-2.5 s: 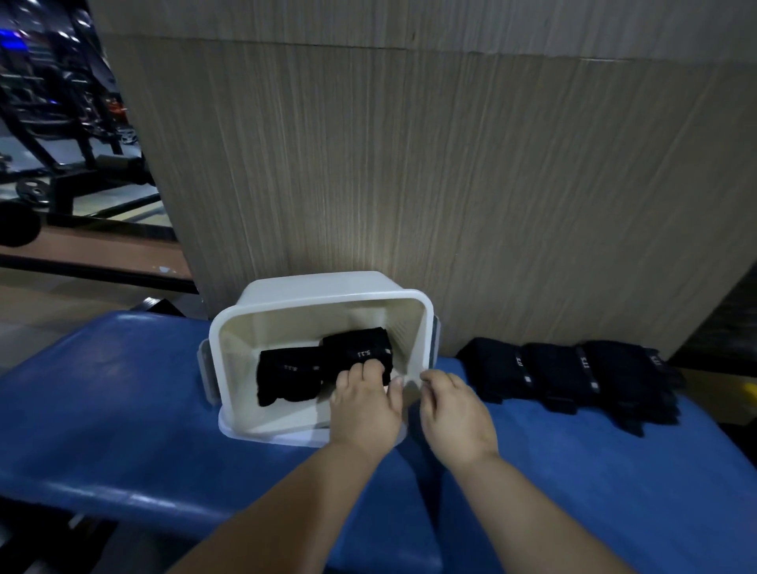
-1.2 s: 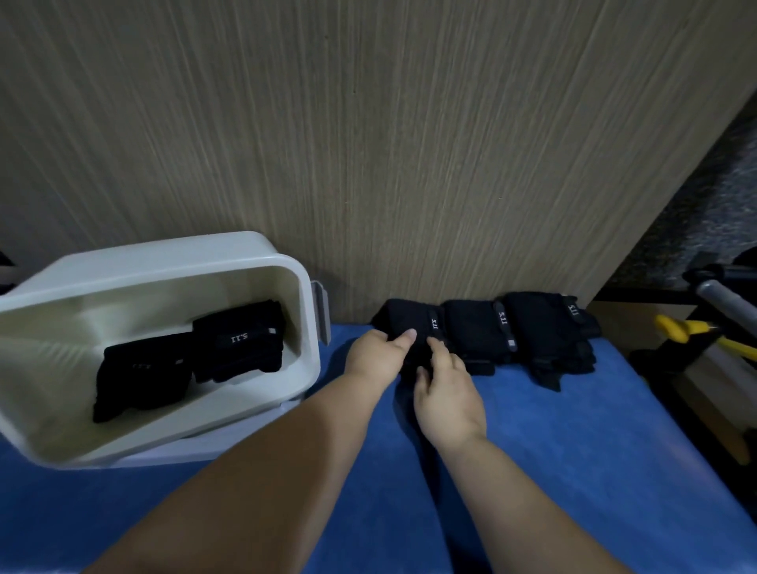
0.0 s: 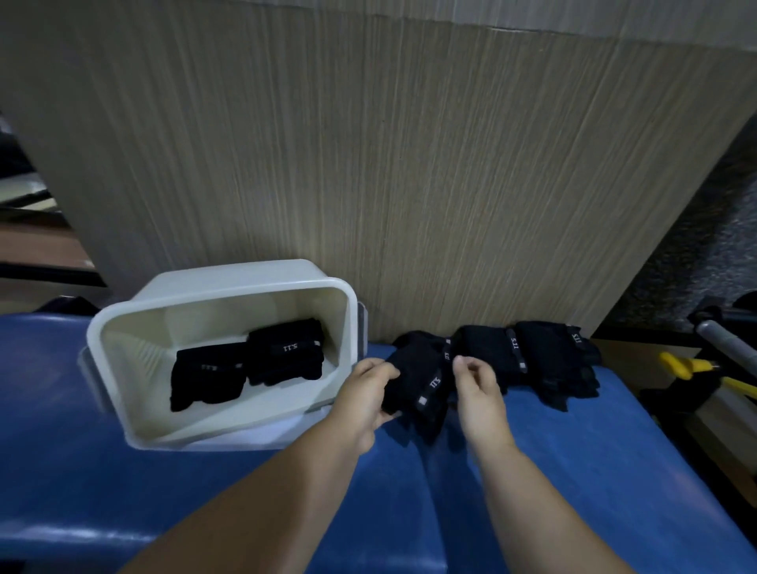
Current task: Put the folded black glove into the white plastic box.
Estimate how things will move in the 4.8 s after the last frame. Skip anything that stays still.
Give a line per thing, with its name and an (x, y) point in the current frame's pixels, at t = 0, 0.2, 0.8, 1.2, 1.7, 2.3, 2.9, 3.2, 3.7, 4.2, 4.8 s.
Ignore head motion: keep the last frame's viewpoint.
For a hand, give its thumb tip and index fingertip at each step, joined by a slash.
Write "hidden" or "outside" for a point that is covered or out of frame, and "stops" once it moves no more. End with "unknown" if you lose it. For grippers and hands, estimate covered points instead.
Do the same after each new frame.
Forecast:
folded black glove: (419, 381) (402, 410) (310, 425) (261, 394) (216, 366) (208, 354) (219, 351) (220, 355) (221, 361) (222, 361) (208, 363)
left hand: (395, 373)/(396, 368) (379, 387)/(387, 376) (289, 393)/(300, 382) (239, 378)/(236, 373) (186, 363)/(177, 353) (191, 358)/(175, 334) (202, 361)/(192, 317) (214, 358)/(215, 331) (218, 365)/(218, 339) (218, 361)/(219, 336) (269, 390)/(263, 380)
right hand: (458, 357)/(453, 360) (420, 372)/(420, 370) (322, 395)/(320, 390) (285, 365)/(290, 356) (244, 333)/(259, 340) (216, 365)/(234, 320) (224, 367)/(239, 320) (227, 367)/(234, 330) (234, 368)/(236, 339) (235, 367)/(236, 337) (292, 390)/(282, 375)

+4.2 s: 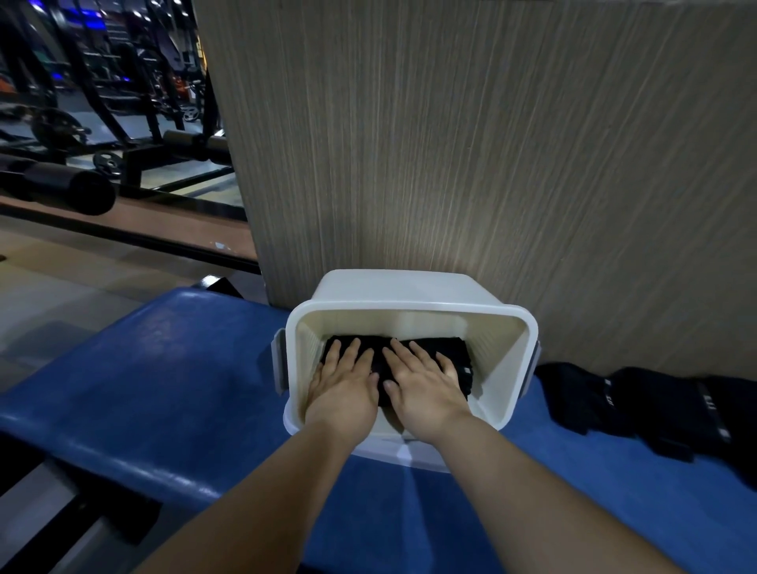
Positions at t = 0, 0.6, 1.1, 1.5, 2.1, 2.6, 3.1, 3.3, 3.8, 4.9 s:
folded black glove: (371, 365) (353, 364) stops
folded black glove: (580, 398) (580, 398) (580, 398) (580, 398) (583, 395) (582, 465) (526, 498) (489, 486) (436, 409) (435, 352)
left hand: (370, 365)/(368, 338) (429, 407)/(420, 395) (540, 433)/(535, 428) (573, 414)/(549, 401) (576, 408)/(554, 405) (557, 450)/(560, 441) (484, 472)/(501, 463) (450, 462)/(463, 449) (406, 379)/(390, 378) (414, 348)/(410, 323)
right hand: (387, 374)/(384, 342) (458, 414)/(443, 394) (598, 453)/(582, 418) (627, 463)/(617, 412) (626, 460)/(612, 414) (623, 434)/(625, 421) (536, 471)/(510, 436) (504, 458)/(478, 436) (458, 387)/(475, 376) (447, 350)/(458, 334)

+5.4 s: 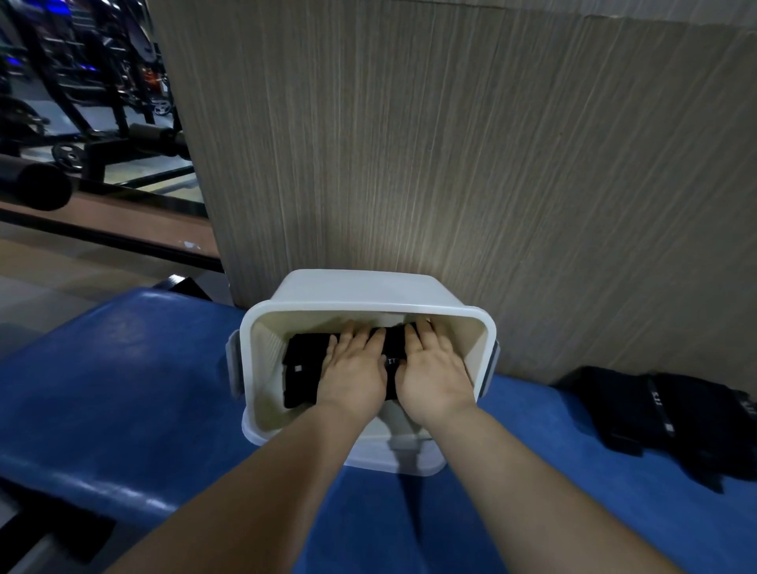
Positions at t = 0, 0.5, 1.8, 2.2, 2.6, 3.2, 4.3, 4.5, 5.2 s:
folded black glove: (626, 407) (626, 407) (626, 407) (626, 407) (626, 407) (627, 402) (595, 399) (582, 426) (493, 471)
left hand: (380, 350)/(381, 319) (380, 351)/(377, 326) (440, 392)/(435, 374) (519, 414)/(514, 415) (586, 424)/(574, 432) (623, 402)/(582, 396) (580, 399)/(566, 393) (561, 419)/(557, 410) (469, 451)/(476, 441)
right hand: (397, 352)/(410, 315) (398, 358)/(414, 329) (491, 410)/(473, 380) (575, 433)/(565, 407) (646, 453)/(634, 438) (651, 435)/(643, 434) (665, 430)/(651, 433) (660, 416)/(640, 430) (506, 441)/(497, 436)

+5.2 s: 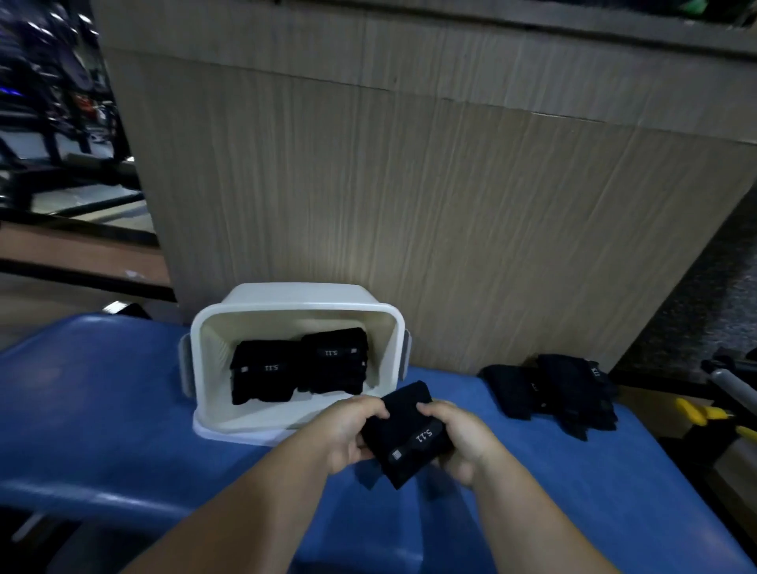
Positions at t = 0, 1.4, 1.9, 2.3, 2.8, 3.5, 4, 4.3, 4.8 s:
folded black glove: (406, 433) (281, 353) (281, 356) (280, 356) (273, 364) (274, 354) (264, 361) stops
left hand: (385, 417)/(393, 411) (254, 333)/(248, 336) (266, 349)/(254, 325) (287, 345)/(286, 322) (285, 360)/(287, 335) (300, 345)/(298, 320) (359, 373)/(355, 367) (428, 393)/(423, 400) (533, 393)/(524, 401)
right hand: (414, 408)/(409, 406) (275, 338)/(296, 323) (281, 349)/(291, 324) (303, 345)/(307, 324) (313, 353)/(316, 333) (316, 342)/(321, 321) (383, 370)/(377, 358) (452, 391)/(447, 377) (562, 402)/(561, 387)

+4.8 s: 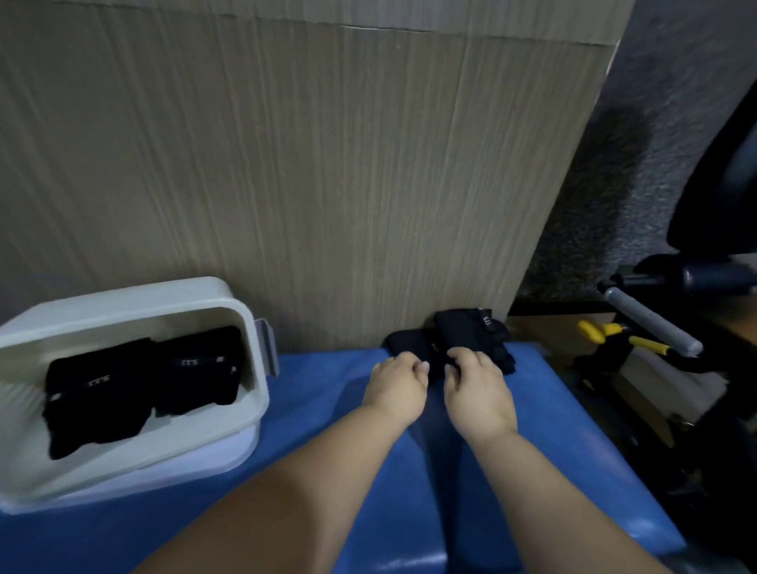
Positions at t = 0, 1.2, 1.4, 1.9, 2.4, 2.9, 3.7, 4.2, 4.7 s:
folded black glove: (471, 331) (463, 319) (449, 315) (390, 351) (297, 409) (214, 416) (193, 358) (202, 355) (195, 350)
left hand: (421, 359)/(417, 368) (460, 326)/(453, 326) (447, 319)/(437, 314) (367, 352)/(370, 339) (251, 415)/(267, 396) (157, 411)/(154, 409) (135, 352)/(135, 332) (151, 344)/(151, 323) (161, 349)/(165, 340)
right hand: (450, 363)/(451, 346) (480, 344)/(483, 327) (474, 332)/(482, 315) (409, 318)/(425, 306) (266, 396)/(279, 367) (195, 399)/(197, 391) (195, 327)/(214, 332) (170, 348)/(187, 324) (175, 349)/(191, 311)

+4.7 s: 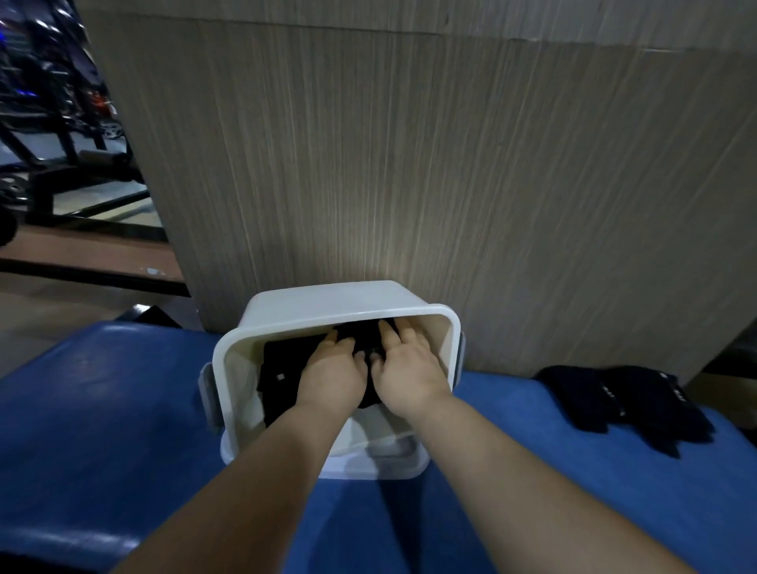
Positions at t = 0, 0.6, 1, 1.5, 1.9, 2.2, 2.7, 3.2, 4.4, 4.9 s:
folded black glove: (580, 396) (580, 396) (580, 396) (580, 396) (580, 396) (580, 396) (580, 396) (584, 396) (503, 501) (437, 485)
left hand: (356, 346)/(352, 336) (356, 350)/(347, 331) (358, 350)/(347, 334) (436, 396)/(422, 383) (532, 419)/(514, 408) (565, 416)/(546, 410) (581, 397)/(558, 394) (584, 411)/(552, 398) (479, 504)/(492, 485) (401, 472)/(437, 448)
right hand: (373, 349)/(381, 314) (375, 349)/(382, 323) (392, 349)/(395, 321) (481, 388)/(473, 372) (576, 419)/(574, 401) (608, 431)/(610, 413) (610, 433)/(610, 404) (607, 434)/(602, 410) (506, 481)/(503, 434) (440, 460)/(441, 437)

